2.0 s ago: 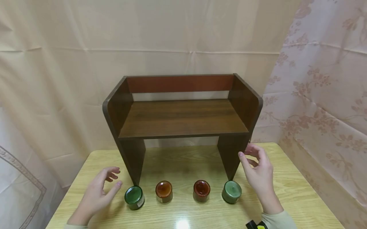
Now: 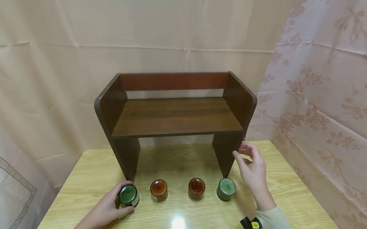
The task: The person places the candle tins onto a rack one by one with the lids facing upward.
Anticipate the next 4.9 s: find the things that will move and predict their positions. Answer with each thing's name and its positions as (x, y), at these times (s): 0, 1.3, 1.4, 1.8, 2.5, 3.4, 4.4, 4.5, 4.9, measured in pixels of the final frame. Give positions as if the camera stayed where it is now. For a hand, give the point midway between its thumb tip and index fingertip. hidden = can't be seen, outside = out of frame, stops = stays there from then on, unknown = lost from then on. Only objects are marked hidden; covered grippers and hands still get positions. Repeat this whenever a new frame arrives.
dark green candle jar with black lid: (129, 196) (128, 197) (128, 196) (127, 196) (126, 195) (127, 184) (133, 175) stops
left hand: (135, 196) (134, 197) (134, 197) (133, 196) (133, 196) (133, 184) (135, 176) stops

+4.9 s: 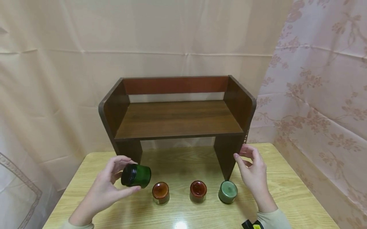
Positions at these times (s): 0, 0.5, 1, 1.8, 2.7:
dark green candle jar with black lid: (136, 176) (137, 170) (137, 164) (140, 155) (147, 123)
left hand: (136, 175) (136, 170) (137, 163) (143, 154) (150, 121)

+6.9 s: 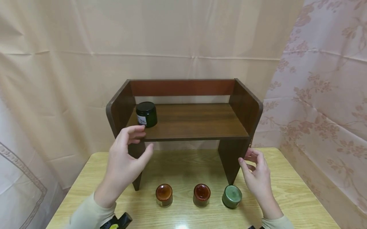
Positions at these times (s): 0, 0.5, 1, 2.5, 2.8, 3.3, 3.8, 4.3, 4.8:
left hand: (149, 137) (153, 163) (165, 176) (167, 189) (167, 189) (169, 193) (170, 194) stops

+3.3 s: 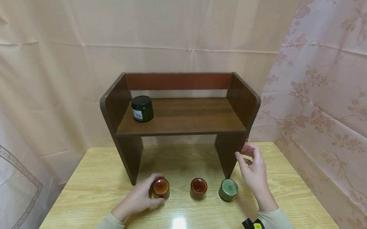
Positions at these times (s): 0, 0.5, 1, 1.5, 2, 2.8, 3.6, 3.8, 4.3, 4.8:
amber candle jar with silver lid: (161, 188) (161, 188) (161, 189) (160, 190) (160, 190) (158, 186) (157, 184) (157, 184) (156, 184) (155, 181)
left hand: (166, 188) (166, 189) (167, 189) (166, 192) (166, 192) (163, 188) (161, 185) (161, 185) (161, 185) (159, 182)

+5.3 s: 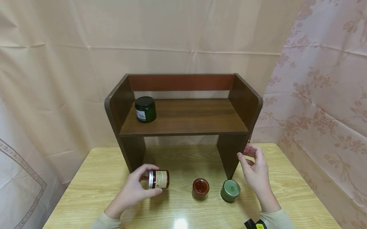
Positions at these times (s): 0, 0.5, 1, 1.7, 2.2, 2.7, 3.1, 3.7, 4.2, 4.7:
amber candle jar with silver lid: (159, 179) (158, 178) (157, 177) (153, 171) (152, 168) (153, 162) (153, 159) (154, 154) (153, 148) (157, 143)
left hand: (161, 180) (161, 178) (159, 175) (155, 169) (156, 167) (158, 162) (157, 159) (158, 153) (158, 148) (163, 143)

